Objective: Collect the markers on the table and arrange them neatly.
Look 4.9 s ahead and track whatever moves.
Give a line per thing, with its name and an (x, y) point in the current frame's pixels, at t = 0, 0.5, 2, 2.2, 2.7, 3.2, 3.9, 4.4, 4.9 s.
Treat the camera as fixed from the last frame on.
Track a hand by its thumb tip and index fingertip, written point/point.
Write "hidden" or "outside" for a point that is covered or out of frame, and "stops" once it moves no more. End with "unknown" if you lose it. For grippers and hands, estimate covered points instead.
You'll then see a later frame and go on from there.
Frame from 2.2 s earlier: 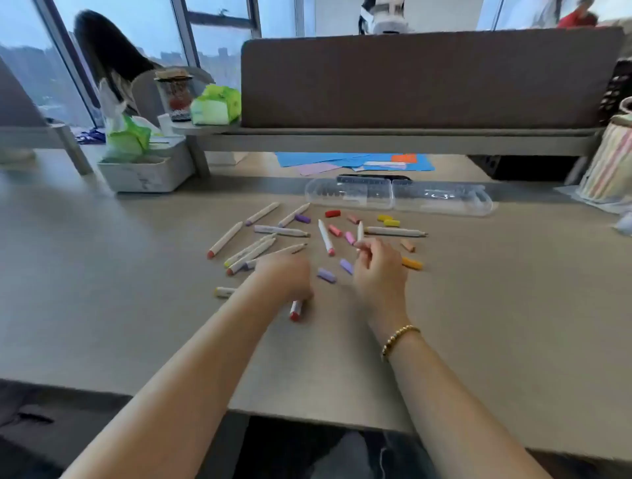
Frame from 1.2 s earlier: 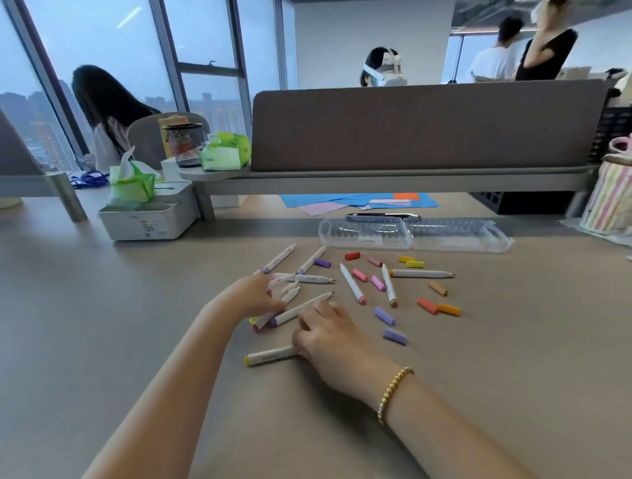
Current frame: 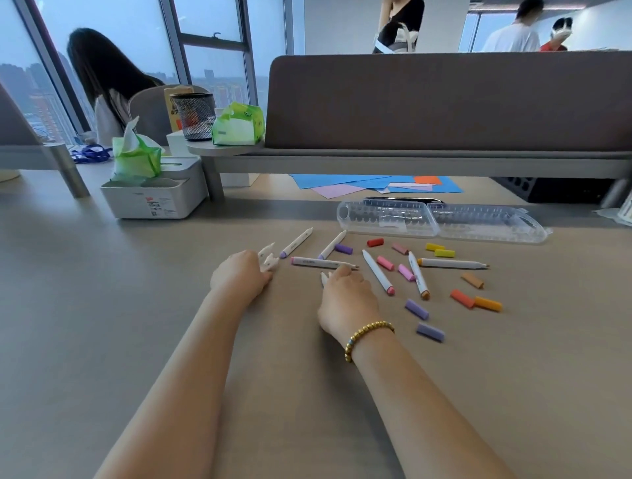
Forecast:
bunch of white markers with red ends: (263, 263) (255, 239) (283, 235) (293, 234) (330, 236) (322, 240) (419, 249) (404, 256) (378, 240)
white marker with yellow end: (325, 281) (320, 262) (339, 262) (344, 258) (374, 246) (392, 240) (480, 231) (458, 240) (445, 246)
white marker with coral end: (377, 272) (377, 272) (373, 261) (369, 256) (379, 262) (389, 269) hidden hidden hidden
white marker with tan end: (418, 275) (418, 275) (418, 275) (418, 275) (418, 275) (418, 275) (418, 275) (399, 268) hidden
white marker with orange end: (453, 264) (453, 264) (453, 264) (453, 264) (453, 264) (453, 264) (453, 264) (444, 264) (441, 265)
left hand: (269, 265)/(253, 276) (259, 250)/(258, 253) (290, 243)/(287, 245) (301, 242)/(294, 245) (328, 248)/(319, 247) (325, 252)/(328, 256) (418, 267)/(404, 265) (390, 266)/(385, 249) (379, 251)/(370, 254)
right hand: (327, 282)/(346, 265) (333, 280)/(330, 255) (350, 279)/(348, 261) (356, 275)/(343, 256) (373, 258)/(376, 249) (382, 259)/(394, 264) (467, 250)/(474, 247) (447, 252)/(453, 251) (453, 256)/(445, 256)

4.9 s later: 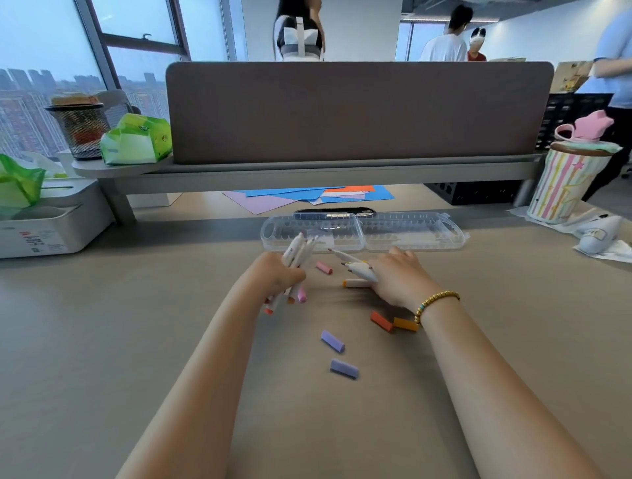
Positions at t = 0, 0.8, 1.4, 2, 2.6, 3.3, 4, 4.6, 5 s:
bunch of white markers with red ends: (290, 267) (151, 298) (144, 307) (169, 305) (159, 301) (179, 284) (194, 292) (189, 343) (190, 346)
white marker with yellow end: (359, 268) (215, 340) (245, 319) (251, 318) (230, 316) (249, 270) (255, 285) (231, 315) (233, 316)
white marker with orange end: (363, 283) (222, 348) (230, 348) (230, 348) (234, 351) hidden hidden hidden hidden
left hand: (297, 275)/(288, 279) (160, 302)/(170, 315) (151, 308)/(160, 313) (176, 308)/(178, 313) (168, 297)/(171, 301) (191, 287)/(188, 279) (194, 292)/(184, 284) (193, 309)/(166, 295) (200, 315)/(171, 288)
right hand: (374, 273)/(368, 273) (238, 324)/(219, 320) (246, 323)/(241, 322) (265, 334)/(262, 315) (212, 328)/(241, 308) (229, 267)/(241, 261) (241, 294)/(253, 280) (234, 309)/(261, 292) (227, 315)/(249, 280)

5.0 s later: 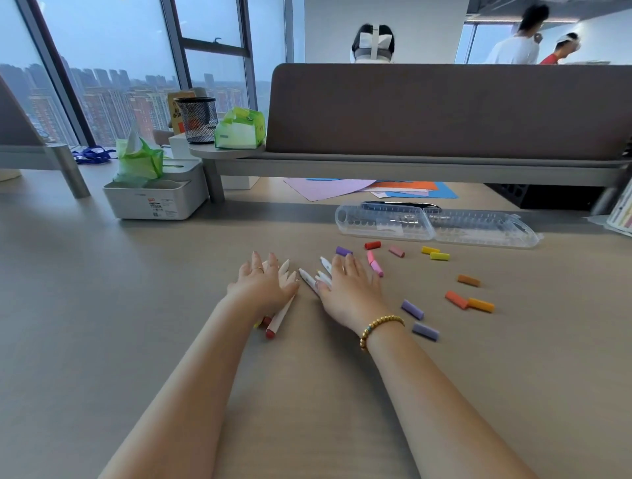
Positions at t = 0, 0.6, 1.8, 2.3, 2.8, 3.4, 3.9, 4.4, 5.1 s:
bunch of white markers with red ends: (278, 304) (278, 298) (285, 286) (284, 283) (275, 284) stops
white marker with yellow end: (323, 279) (334, 294) (325, 283) stops
white marker with pink end: hidden (326, 301) (317, 285) hidden hidden hidden (315, 282) stops
purple cap: (344, 252) (344, 252) (344, 252) (344, 252) (344, 252) hidden hidden hidden (403, 274)
dusty pink cap: (396, 252) (396, 252) (396, 252) (396, 252) (396, 252) (396, 252) (396, 252) (396, 252) (408, 264)
lavender cap: (412, 309) (412, 309) (412, 309) (412, 309) (412, 309) (406, 302) (434, 270) (472, 282) (484, 272)
red-orange cap: (456, 299) (456, 299) (456, 299) (456, 299) (456, 299) (456, 299) (456, 299) (456, 299) (483, 263)
left hand: (295, 275)/(269, 253) (294, 303)/(279, 250) (308, 311)/(299, 265) (319, 298)/(309, 263) (340, 256)/(355, 237) (343, 256)/(348, 251) (380, 241)/(384, 243) (374, 262)/(365, 248) (411, 267)/(424, 258)
right hand: (320, 277)/(336, 252) (323, 292)/(334, 259) (318, 301)/(329, 268) (325, 292)/(332, 264) (411, 293)/(411, 272) (404, 291)/(409, 284) (440, 266)/(427, 270) (447, 275)/(459, 280) (467, 265)/(473, 273)

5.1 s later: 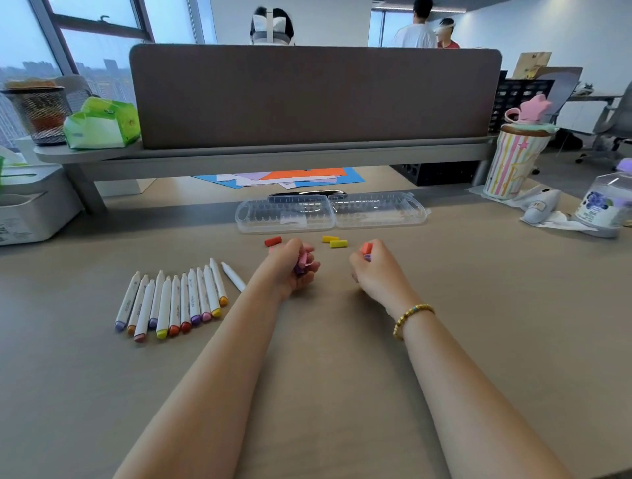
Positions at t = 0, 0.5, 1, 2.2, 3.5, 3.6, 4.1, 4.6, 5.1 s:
red cap: (273, 241) (273, 241) (273, 241) (273, 241) (305, 238) (307, 238) (309, 237) (301, 231) hidden
lavender cap: (367, 257) hidden hidden hidden (363, 242) hidden hidden hidden hidden
red-orange cap: (367, 248) hidden hidden hidden (361, 238) (353, 240) hidden hidden hidden
orange cap: hidden hidden (364, 250) hidden (325, 260) stops
golden yellow cap: (330, 239) (330, 239) (330, 239) (330, 239) (330, 239) (330, 239) (335, 241) (339, 244) (356, 241)
left hand: (303, 261)/(313, 251) (290, 249)/(301, 223) (298, 234)/(293, 222) (285, 249)/(284, 238) (307, 246)/(305, 234) (300, 239)/(299, 229) (303, 237)/(302, 233) (302, 239)/(299, 234) (322, 252)/(327, 245)
right hand: (353, 251)/(358, 259) (359, 282)/(367, 272) (356, 245)/(366, 255) (348, 247)/(351, 244) (348, 232)/(351, 229) (344, 233)/(347, 221) (328, 239)/(335, 237) (338, 240)/(345, 237) (353, 243)/(359, 251)

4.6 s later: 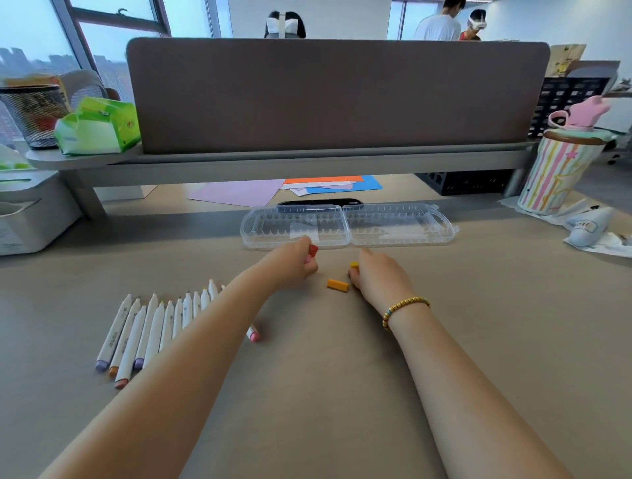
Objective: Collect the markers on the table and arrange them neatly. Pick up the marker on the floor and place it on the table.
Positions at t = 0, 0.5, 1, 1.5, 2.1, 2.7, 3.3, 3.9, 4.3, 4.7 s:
red cap: (312, 251) hidden hidden hidden hidden (165, 271) (169, 280) stops
lavender cap: hidden hidden hidden hidden hidden hidden (218, 259) (206, 275) (206, 275) hidden
orange cap: (338, 285) (341, 287) (343, 284) (290, 255) (169, 263) (177, 273) (184, 265) stops
golden yellow cap: (354, 266) (374, 265) (384, 266) (342, 270) (292, 274) hidden hidden (189, 274) (189, 274) hidden
lemon yellow cap: (353, 270) (363, 277) (374, 284) hidden hidden (219, 277) stops
left hand: (313, 261)/(310, 253) (335, 277)/(340, 269) (330, 275)/(331, 269) (284, 260)/(279, 260) (168, 269)/(163, 267) (171, 275)/(173, 260) (167, 254)/(179, 256) (149, 263)/(162, 258) (168, 234)/(183, 228) (332, 246)/(349, 241)
right hand: (354, 262)/(361, 258) (370, 267)/(377, 276) (378, 273)/(388, 285) (368, 282)/(371, 272) (307, 270)/(304, 270) (204, 265)/(208, 257) (213, 233)/(202, 246) (207, 258)/(196, 256) (242, 253)/(232, 257) (413, 282)/(391, 285)

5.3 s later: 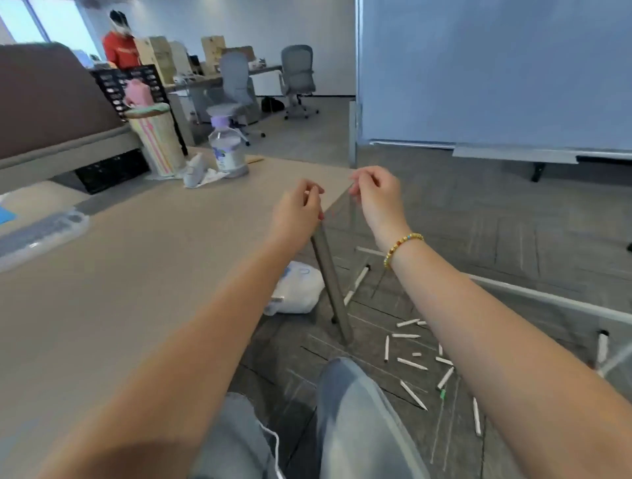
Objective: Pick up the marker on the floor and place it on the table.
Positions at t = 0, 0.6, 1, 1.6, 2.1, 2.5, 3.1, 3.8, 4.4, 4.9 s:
white marker with gray end: (387, 348) (387, 348) (388, 346) (390, 345) (414, 354) (419, 368) (416, 336) (433, 341) (450, 364) (436, 334)
white marker with light green end: (413, 395) (413, 395) (413, 395) (415, 400) (448, 363) (449, 378) (451, 372) (478, 410) (492, 374) (481, 357)
white marker with dark brown end: (412, 363) (412, 363) (412, 363) (412, 363) (412, 363) (420, 367) (417, 336) (434, 341) (446, 362) (438, 334)
white marker with navy end: (445, 378) (445, 378) (445, 378) (445, 378) (445, 378) (452, 375) (452, 373) (479, 409) (493, 374) (484, 359)
white marker with blue end: (405, 336) (405, 336) (405, 336) (405, 336) (405, 336) (405, 336) (414, 337) (434, 346) (451, 365) (439, 335)
white marker with green end: (477, 417) (477, 417) (477, 417) (477, 417) (477, 417) (477, 417) (477, 417) (478, 411) (494, 374) (481, 358)
white marker with royal blue end: (445, 361) (445, 361) (445, 361) (445, 361) (445, 361) (445, 361) (445, 361) (445, 361) (452, 367) (438, 336)
left hand: (312, 188)/(323, 192) (405, 282)/(406, 287) (403, 325)/(396, 325) (393, 354)/(385, 349) (409, 360)/(408, 358) (415, 365)/(414, 362) (408, 337)/(410, 331) (428, 347)/(427, 342) (443, 363)/(441, 360) (437, 340)/(434, 340)
right hand: (364, 175)/(350, 179) (441, 286)/(432, 286) (425, 346)/(424, 353) (412, 395)/(411, 391) (448, 367)/(445, 363) (445, 382)/(450, 378) (449, 379)/(455, 381) (473, 411)/(482, 417) (485, 372)/(488, 379) (469, 356)/(473, 365)

